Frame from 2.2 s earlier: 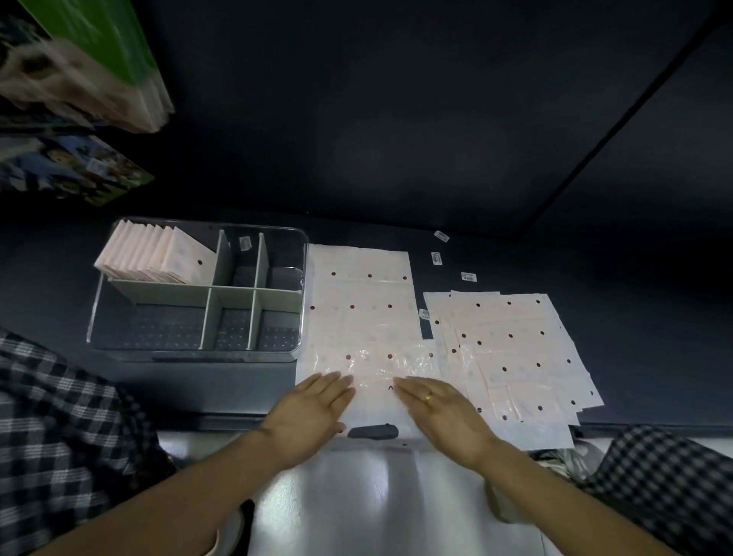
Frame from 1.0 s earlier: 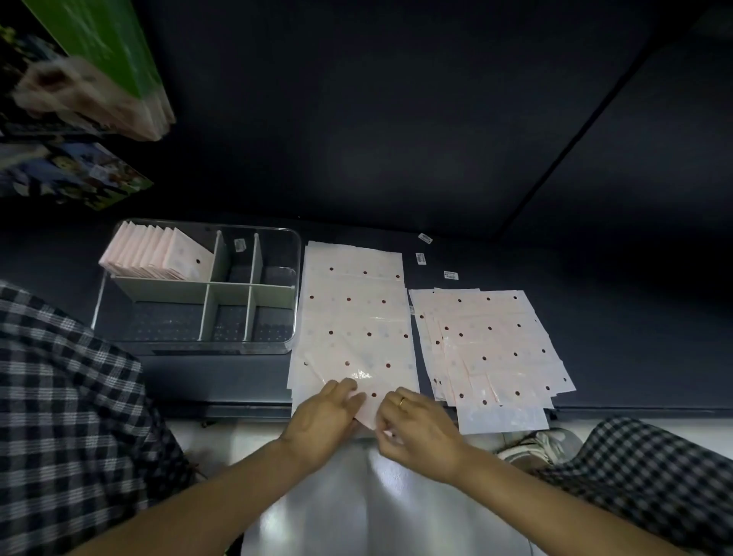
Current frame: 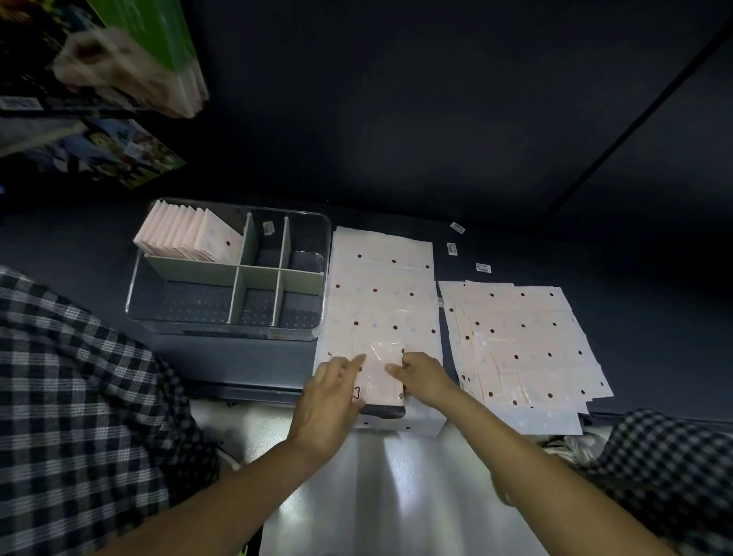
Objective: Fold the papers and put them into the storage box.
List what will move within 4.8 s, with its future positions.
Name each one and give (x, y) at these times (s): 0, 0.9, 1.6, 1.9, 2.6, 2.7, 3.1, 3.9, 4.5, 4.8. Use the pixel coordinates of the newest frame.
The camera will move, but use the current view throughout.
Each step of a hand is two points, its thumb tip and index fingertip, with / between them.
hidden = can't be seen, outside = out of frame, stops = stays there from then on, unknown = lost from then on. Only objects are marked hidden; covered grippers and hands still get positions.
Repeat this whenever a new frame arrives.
pink polka-dot paper bag: (379, 376) (379, 373) (373, 322) (291, 253) (238, 228) (235, 230) (219, 236) (226, 238) stops
pink polka-dot paper bag: (381, 315) (381, 315) (381, 315) (381, 315) (381, 315) (381, 315) (381, 315) (382, 328) (385, 340) (386, 330)
left hand: (364, 403)/(366, 355) (367, 422)/(370, 370) (351, 323)/(355, 326) (271, 251)/(249, 256) (208, 246)/(219, 238) (203, 235)/(211, 240) (197, 232)/(211, 225) (341, 409)/(368, 379) (341, 439)/(384, 385) (375, 382)/(374, 391)
right hand: (385, 364)/(405, 377) (397, 410)/(386, 384) (403, 313)/(406, 318) (293, 257)/(301, 242) (237, 223)/(245, 225) (231, 225)/(238, 229) (221, 214)/(234, 236) (435, 415)/(448, 422) (447, 405)/(446, 400) (472, 382)/(447, 384)

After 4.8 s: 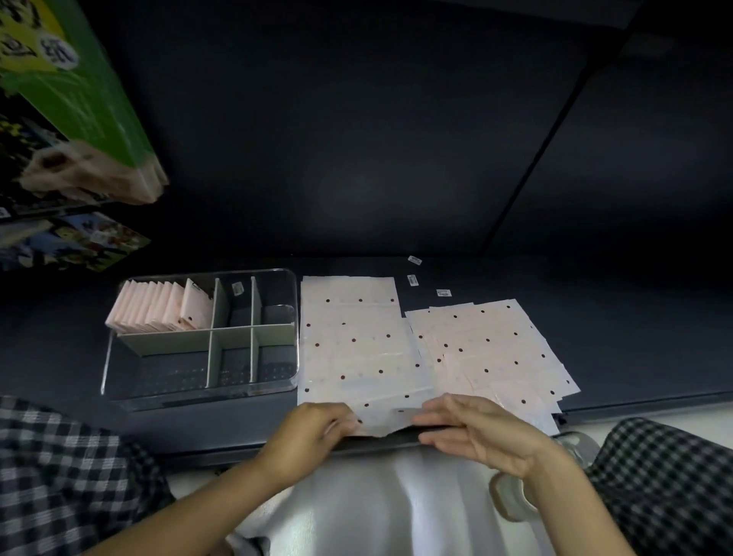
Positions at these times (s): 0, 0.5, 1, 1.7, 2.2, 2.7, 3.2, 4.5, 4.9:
pink polka-dot paper bag: (361, 367) (370, 352) (352, 358) (358, 369) (357, 368) (366, 373) (359, 378) (375, 400) (377, 397)
left hand: (354, 418)/(355, 427) (340, 361)/(339, 325) (344, 464)/(348, 422) (301, 462)/(307, 433) (333, 420)/(337, 381) (345, 409)/(362, 376) (354, 454)/(357, 418) (376, 445)/(381, 423) (361, 420)/(353, 434)
right hand: (439, 400)/(420, 407) (414, 342)/(435, 348) (396, 349)/(397, 333) (413, 423)/(415, 412) (408, 391)/(386, 384) (397, 350)/(383, 349) (400, 450)/(374, 416) (378, 459)/(389, 449) (386, 400)/(388, 373)

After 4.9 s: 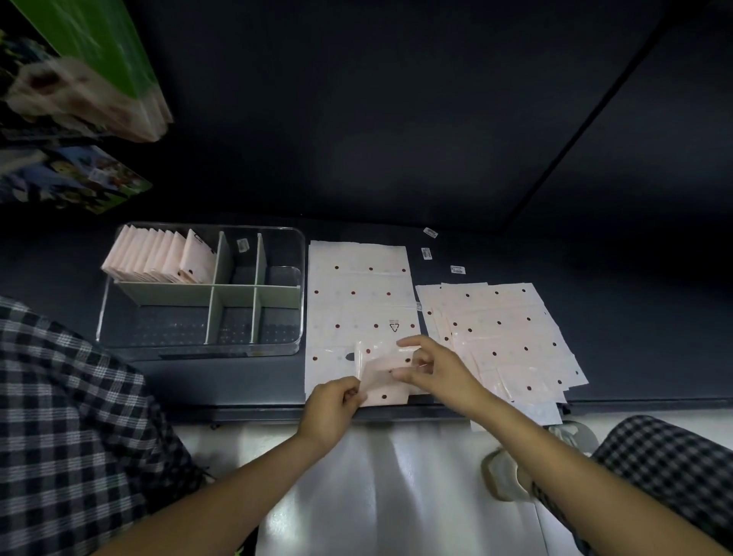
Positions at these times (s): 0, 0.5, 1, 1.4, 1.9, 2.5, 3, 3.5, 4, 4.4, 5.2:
pink polka-dot paper bag: (384, 373) (378, 375) (375, 369) (375, 370) (376, 338) (253, 251) (219, 242) (197, 252) (199, 246) (199, 256) (199, 256)
left hand: (362, 392)/(352, 405) (368, 414)/(376, 385) (360, 431)/(380, 390) (362, 401)/(364, 365) (345, 342)/(351, 338) (191, 260)/(200, 240) (184, 260)/(186, 254) (176, 254)/(183, 251) (187, 261)/(194, 252) (296, 315)/(311, 300) (328, 390)/(344, 363)
right hand: (390, 374)/(395, 348) (388, 352)/(410, 366) (381, 387)/(382, 375) (395, 417)/(389, 399) (407, 324)/(404, 327) (260, 242)/(263, 241) (225, 235)/(222, 235) (178, 222)/(197, 256) (254, 245)/(252, 263) (376, 375)/(381, 347) (408, 375)/(408, 381)

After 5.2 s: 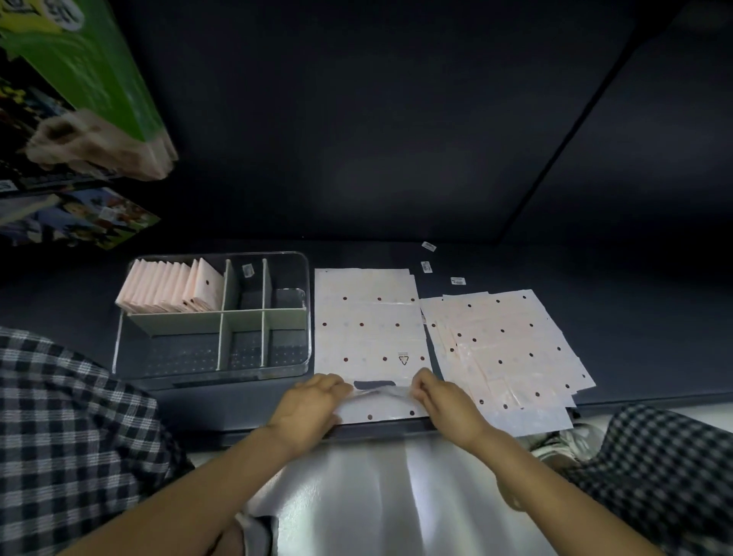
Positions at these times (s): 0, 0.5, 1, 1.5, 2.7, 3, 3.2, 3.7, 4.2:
pink polka-dot paper bag: (370, 342) (379, 342) (381, 336) (372, 339) (373, 369) (371, 371) (370, 371) (378, 369) (389, 386)
left hand: (339, 408)/(353, 381) (351, 344)/(348, 357) (345, 328)/(357, 303) (350, 413)/(355, 385) (364, 410)/(369, 368) (369, 415)/(372, 377) (362, 417)/(371, 374) (367, 410)/(366, 379) (376, 414)/(375, 394)
right hand: (417, 388)/(418, 395) (428, 351)/(425, 354) (405, 300)/(408, 302) (397, 383)/(397, 360) (406, 346)/(398, 341) (364, 373)/(355, 347) (382, 376)/(384, 346) (450, 403)/(433, 388) (390, 364)/(388, 361)

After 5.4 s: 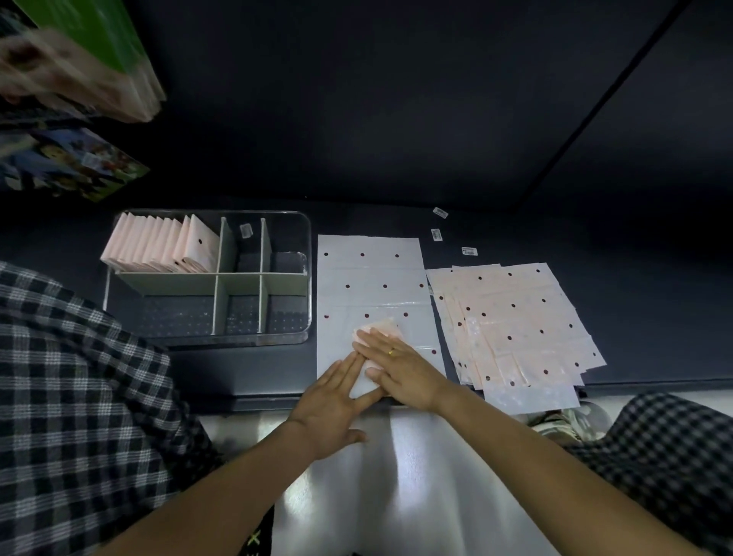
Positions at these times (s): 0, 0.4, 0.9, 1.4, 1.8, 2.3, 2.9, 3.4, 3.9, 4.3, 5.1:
pink polka-dot paper bag: (377, 351) (382, 355) (386, 352) (384, 349) (356, 299) (241, 246) (230, 231) (210, 240) stops
pink polka-dot paper bag: (373, 307) (373, 307) (373, 307) (373, 307) (373, 307) (373, 307) (373, 307) (373, 307) (373, 307) (373, 307) (375, 327)
left hand: (374, 429)/(391, 377) (371, 430)/(394, 376) (375, 425)/(392, 377) (378, 411)/(386, 367) (332, 304)/(341, 292) (203, 244)/(214, 233) (182, 247)/(186, 244) (180, 253)/(192, 239) (190, 244)/(202, 234) (253, 264)/(264, 254) (333, 430)/(360, 367)
right hand: (367, 365)/(354, 339) (377, 343)/(376, 310) (410, 379)/(408, 360) (433, 393)/(419, 373) (390, 287)/(384, 286) (233, 229)/(227, 227) (226, 214)/(231, 213) (184, 214)/(213, 247) (195, 219)/(216, 251) (331, 303)/(333, 301) (411, 378)/(415, 390)

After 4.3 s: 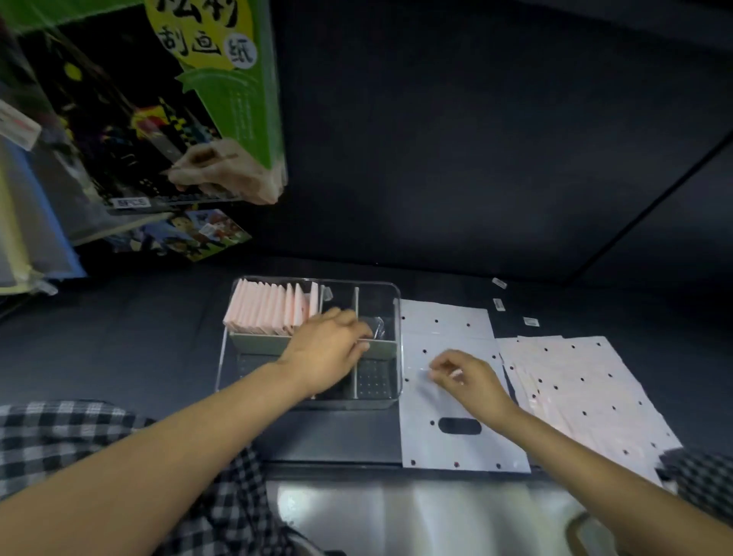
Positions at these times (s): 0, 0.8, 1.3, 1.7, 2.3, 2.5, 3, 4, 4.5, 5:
pink polka-dot paper bag: (455, 382) (454, 396) (467, 400) (451, 399) (455, 400) (452, 401) (452, 401) (448, 418) stops
left hand: (369, 336)/(373, 326) (431, 507)/(452, 440) (449, 408)/(465, 377) (440, 501)/(444, 456) (418, 473)/(417, 429) (429, 467)/(423, 432) (457, 455)/(452, 405) (469, 464)/(464, 413) (453, 456)/(448, 403) (463, 459)/(453, 410)
right hand: (427, 375)/(428, 372) (506, 456)/(511, 468) (494, 360)/(499, 368) (480, 429)/(470, 404) (532, 466)/(528, 449) (510, 471)/(505, 448) (514, 444)/(505, 437) (483, 387)/(475, 384) (485, 441)/(498, 402) (530, 469)/(525, 456)

